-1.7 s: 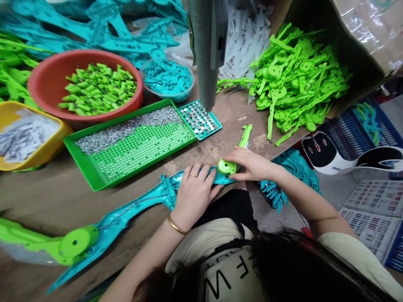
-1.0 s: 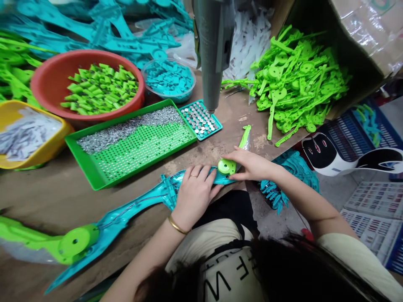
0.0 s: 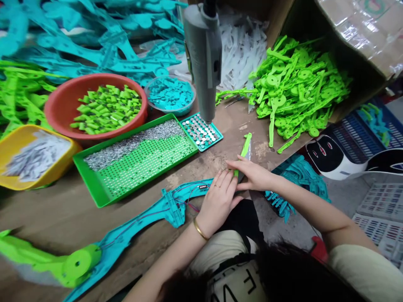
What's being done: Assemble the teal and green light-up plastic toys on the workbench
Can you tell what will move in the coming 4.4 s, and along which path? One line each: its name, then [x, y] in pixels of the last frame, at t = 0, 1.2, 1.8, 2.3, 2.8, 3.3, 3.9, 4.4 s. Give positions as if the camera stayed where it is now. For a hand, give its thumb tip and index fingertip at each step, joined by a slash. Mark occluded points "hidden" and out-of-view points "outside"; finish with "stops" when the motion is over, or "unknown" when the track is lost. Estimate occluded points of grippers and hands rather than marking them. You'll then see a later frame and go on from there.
green toy arm with round hub and clear blade: [241, 159] [244, 160] [250, 157] [252, 160] [251, 161] [249, 164] [250, 165] [257, 170]
left hand: [240, 195]/[240, 177] [237, 195]/[239, 183] [253, 165]/[251, 169] [254, 170]/[253, 170] [252, 170]/[250, 172] [244, 181]/[240, 181] [237, 188]/[236, 186] [239, 191]/[233, 187]
right hand: [234, 189]/[223, 165] [248, 133]/[251, 133] [249, 160]/[249, 154] [252, 155]/[253, 149] [261, 135]/[255, 142] [244, 173]/[243, 164] [243, 183]/[241, 169] [240, 191]/[240, 179]

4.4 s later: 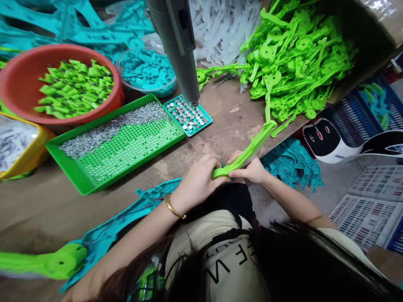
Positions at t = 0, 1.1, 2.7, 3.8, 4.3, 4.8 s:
green toy arm with round hub and clear blade: [246, 154] [235, 129] [232, 157] [228, 150] stops
long teal toy body shell with wiring: [149, 202] [160, 192] [165, 196] [146, 200] [143, 202] [150, 195]
left hand: [227, 176]/[221, 172] [217, 170]/[213, 163] [215, 177]/[214, 175] [164, 182]/[171, 178] [167, 185]/[172, 180] [170, 189]/[174, 184]
right hand: [228, 175]/[229, 164] [219, 181]/[211, 166] unknown

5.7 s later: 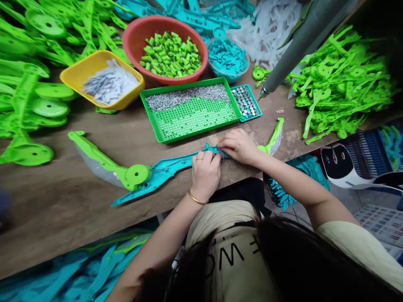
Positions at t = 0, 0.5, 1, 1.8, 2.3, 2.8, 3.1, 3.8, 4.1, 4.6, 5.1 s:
left hand: [220, 159]/[220, 159] [220, 158]/[221, 159] [223, 159]/[219, 157] [221, 153]/[220, 156] [221, 155]/[221, 155] [223, 153]/[219, 154] [224, 152]/[219, 153] [223, 151]/[224, 150] stops
right hand: [220, 149]/[219, 149] [218, 149]/[218, 150] [219, 150]/[217, 149] [228, 155]/[227, 153] [225, 151]/[224, 152] [230, 152]/[228, 151] [230, 150]/[229, 151] [237, 153]/[236, 153] [231, 152]/[230, 152] [230, 149]/[228, 147] [229, 150]/[228, 152]

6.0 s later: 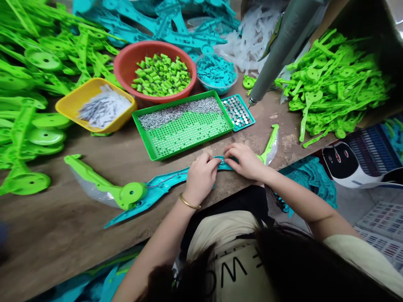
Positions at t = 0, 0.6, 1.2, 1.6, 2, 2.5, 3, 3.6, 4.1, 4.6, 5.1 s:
right hand: [225, 162]/[224, 163] [224, 159]/[225, 162] [238, 160]/[232, 159] [239, 162]/[235, 162] [246, 166]/[241, 164] [242, 166]/[240, 168] [242, 167]/[240, 166] [239, 169]/[237, 168] [240, 167]/[239, 166] [238, 171]/[239, 165] [238, 167]/[240, 166]

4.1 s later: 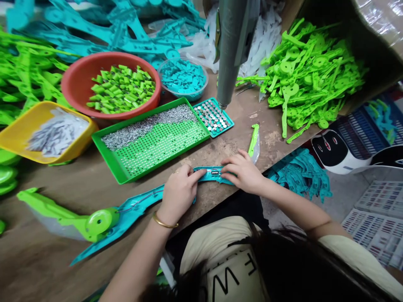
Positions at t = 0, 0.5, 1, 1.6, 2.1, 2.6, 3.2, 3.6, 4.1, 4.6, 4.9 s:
left hand: [197, 176]/[204, 172] [197, 176]/[204, 172] [196, 176]/[205, 172] [197, 176]/[206, 172] [200, 175]/[202, 173] [201, 175]/[202, 173] [200, 174]/[202, 172] [200, 174]/[202, 173] [223, 182]/[223, 171] stops

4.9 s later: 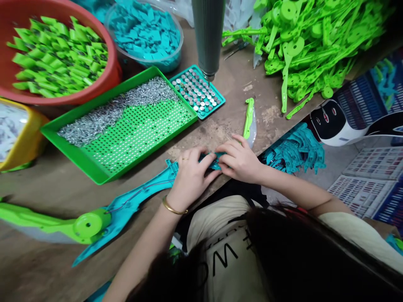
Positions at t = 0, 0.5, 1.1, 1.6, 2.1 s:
long teal toy body shell with wiring: [174, 174] [174, 172] [174, 173] [173, 176] [184, 171]
left hand: [219, 169]/[216, 156] [220, 170]/[217, 159] [220, 169]/[215, 156] [210, 171]/[204, 152] [122, 210]/[120, 202]
right hand: [220, 163]/[220, 163] [220, 163]/[220, 163] [222, 164]/[221, 162] [222, 173]/[216, 161] [228, 163]/[224, 151]

